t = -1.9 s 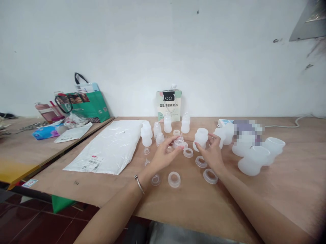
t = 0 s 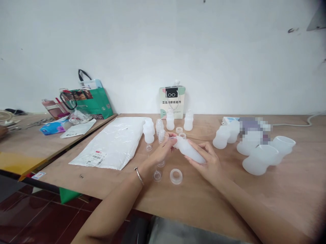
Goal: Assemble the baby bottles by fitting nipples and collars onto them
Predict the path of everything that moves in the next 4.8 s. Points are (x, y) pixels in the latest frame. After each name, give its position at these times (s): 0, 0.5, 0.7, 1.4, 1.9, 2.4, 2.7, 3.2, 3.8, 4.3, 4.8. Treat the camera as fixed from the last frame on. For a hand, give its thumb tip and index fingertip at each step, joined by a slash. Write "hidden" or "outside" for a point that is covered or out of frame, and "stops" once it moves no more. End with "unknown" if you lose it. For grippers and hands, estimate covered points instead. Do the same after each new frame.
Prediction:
frosted baby bottle: (192, 151) (192, 152) (194, 152) (197, 160) (195, 161) (191, 157) (195, 162) (193, 167) (200, 151) (191, 160) (188, 160)
clear collar with nipple: (178, 141) (179, 142) (181, 140) (183, 140) (182, 142) (184, 140) (186, 140) (183, 143) (203, 132) (185, 142) (183, 145)
clear bottle cap: (162, 135) (162, 135) (162, 135) (162, 135) (162, 135) (162, 135) (162, 135) (162, 135) (162, 135) (163, 134) (177, 137)
left hand: (177, 138)/(178, 139) (180, 139)/(180, 142) (181, 141)/(184, 139) (181, 143)/(184, 131) (180, 140)/(184, 136) (184, 143)/(187, 140) (182, 142)/(188, 142) (182, 146)/(191, 146) (162, 127)/(162, 124) (165, 131)/(161, 125) (177, 141)/(179, 130)
right hand: (190, 156)/(189, 140) (193, 157)/(190, 142) (192, 157)/(192, 140) (197, 148)/(186, 153) (194, 151)/(188, 148) (185, 161)/(189, 150) (193, 159)/(185, 161) (192, 165)/(181, 164) (195, 153)/(192, 150) (184, 163)/(184, 155) (184, 165)/(183, 153)

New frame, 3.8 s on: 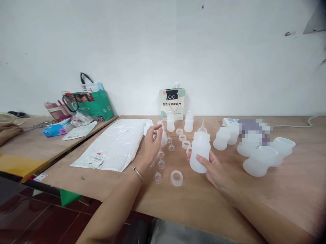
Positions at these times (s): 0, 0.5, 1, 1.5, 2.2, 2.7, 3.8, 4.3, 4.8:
frosted baby bottle: (200, 153) (191, 162) (189, 162) (191, 163) (191, 159) (199, 121) (199, 129) stops
clear collar with nipple: (202, 134) (185, 144) (183, 147) (186, 145) (186, 140) (196, 109) (201, 119) stops
clear bottle cap: (164, 137) (164, 136) (177, 139) (182, 141) (185, 136) (196, 105) (201, 116) stops
translucent collar ring: (177, 178) (177, 178) (177, 178) (177, 178) (177, 178) (177, 178) (177, 175) (184, 160) (188, 154)
clear silicone nipple: (172, 147) (172, 147) (172, 147) (172, 147) (172, 147) (172, 147) (172, 147) (175, 145) (179, 142)
left hand: (162, 129)/(163, 126) (165, 133)/(161, 127) (178, 143)/(179, 132) (183, 146)/(182, 135) (190, 153)/(187, 130) (203, 116)/(195, 97) (183, 134)/(183, 137) (171, 148)/(174, 150) (180, 142)/(185, 138)
right hand: (195, 155)/(192, 152) (185, 165)/(184, 156) (184, 167)/(183, 155) (185, 164)/(186, 160) (184, 158)/(184, 153) (181, 166)/(180, 156) (179, 182)/(175, 169) (190, 156)/(181, 158) (192, 154)/(186, 151)

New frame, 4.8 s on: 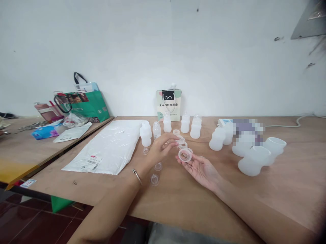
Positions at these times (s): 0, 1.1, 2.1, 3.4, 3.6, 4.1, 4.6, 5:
translucent collar ring: (185, 155) (187, 153) (185, 156) (180, 149) (181, 149) (180, 148) (172, 137) (178, 141)
clear silicone nipple: (176, 143) (185, 151) (185, 157) (184, 149) (185, 148) (184, 147) (171, 136) (176, 139)
frosted baby bottle: (218, 140) (218, 140) (218, 140) (218, 140) (217, 138) (215, 139) (200, 151) (190, 154)
left hand: (177, 143)/(181, 139) (187, 165)/(188, 153) (191, 165)/(183, 152) (182, 158)/(180, 148) (183, 158)/(180, 146) (183, 157)/(180, 146) (176, 142)/(173, 133) (180, 145)/(179, 137)
right hand: (189, 155)/(183, 152) (191, 152)/(186, 151) (187, 157)/(187, 158) (200, 146)/(201, 137) (209, 139)/(221, 127) (209, 140)/(219, 130) (193, 153)/(197, 141) (185, 162)/(189, 148)

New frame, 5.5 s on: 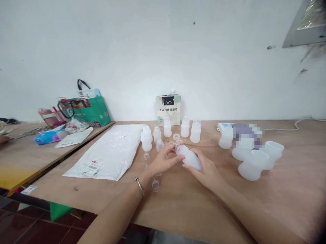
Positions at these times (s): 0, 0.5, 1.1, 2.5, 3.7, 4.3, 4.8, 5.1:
translucent collar ring: (181, 150) (179, 152) (182, 147) (183, 147) (180, 151) (182, 147) (181, 148) (147, 129)
clear silicone nipple: (178, 147) (175, 149) (179, 142) (181, 141) (176, 145) (179, 143) (179, 143) (141, 128)
frosted baby bottle: (191, 159) (190, 162) (193, 159) (192, 165) (189, 167) (191, 165) (190, 163) (164, 132)
clear bottle cap: (157, 131) (157, 131) (157, 131) (157, 132) (174, 143) (178, 142) (179, 143) (140, 128)
left hand: (184, 157)/(185, 144) (181, 155)/(180, 150) (177, 150)/(179, 139) (162, 136)/(162, 132) (177, 145)/(177, 137) (180, 146)/(181, 137) (187, 159)/(182, 137) (157, 134)/(134, 121)
right hand: (186, 165)/(188, 151) (187, 168)/(188, 157) (188, 165)/(192, 152) (187, 161)/(189, 156) (185, 166)/(186, 159) (185, 162)/(184, 153) (184, 166)/(189, 150) (193, 157)/(198, 145)

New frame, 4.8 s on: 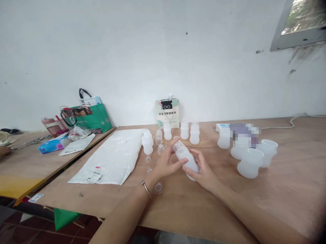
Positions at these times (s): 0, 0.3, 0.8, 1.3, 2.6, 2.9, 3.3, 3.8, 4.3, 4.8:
translucent collar ring: (180, 150) (147, 134) (201, 134) (203, 135) stops
clear silicone nipple: (178, 146) (142, 133) (201, 129) (204, 130) stops
frosted baby bottle: (189, 164) (163, 136) (202, 144) stops
clear bottle cap: (178, 146) (141, 133) (201, 128) (204, 129) stops
translucent collar ring: hidden (202, 166) (202, 166) (202, 166) (202, 166) (201, 164) (198, 156) (183, 150) (186, 154) (188, 153)
clear silicone nipple: (167, 148) (167, 148) (167, 148) (167, 148) hidden hidden (169, 141) (170, 144) (182, 152) (187, 153)
left hand: (187, 160)/(180, 139) (157, 138)/(135, 127) (208, 140)/(201, 125) (211, 141)/(199, 126) (172, 146)/(171, 142) unknown
right hand: (184, 167)/(188, 151) (192, 158)/(197, 147) (216, 149)/(218, 144) (212, 148)/(213, 144) (199, 151)/(198, 150) (194, 162)/(197, 164) (195, 156)/(197, 154) (186, 148)/(183, 146) (189, 149)/(187, 149) (194, 146)/(187, 148)

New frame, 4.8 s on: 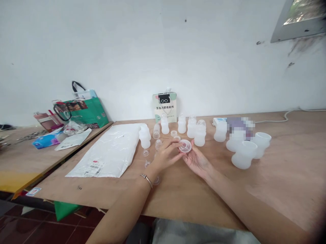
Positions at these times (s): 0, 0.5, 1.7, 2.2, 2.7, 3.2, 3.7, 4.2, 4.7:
translucent collar ring: (185, 146) (184, 146) (178, 155) (178, 149) (175, 145) (171, 139) (173, 141) (177, 144) (178, 142)
clear silicone nipple: (184, 146) (183, 146) (178, 155) (181, 149) (179, 143) (171, 137) (170, 139) (174, 142) (174, 139)
frosted baby bottle: (244, 155) (244, 155) (244, 155) (244, 155) (244, 155) (229, 151) (191, 148) (193, 154) (193, 152)
left hand: (183, 155)/(184, 145) (183, 154)/(183, 146) (183, 159)/(179, 151) (181, 157)/(178, 145) (179, 153)/(178, 139) (177, 143)/(177, 137) (176, 142)/(178, 137) (180, 150)/(181, 140) (176, 144)/(176, 136)
right hand: (191, 140)/(184, 142) (183, 149)/(182, 144) (180, 155)/(182, 155) (183, 146)/(185, 149) (246, 153)/(269, 143) (217, 160)/(220, 150) (190, 154)/(190, 141) (190, 157)/(190, 149) (190, 157)/(191, 147)

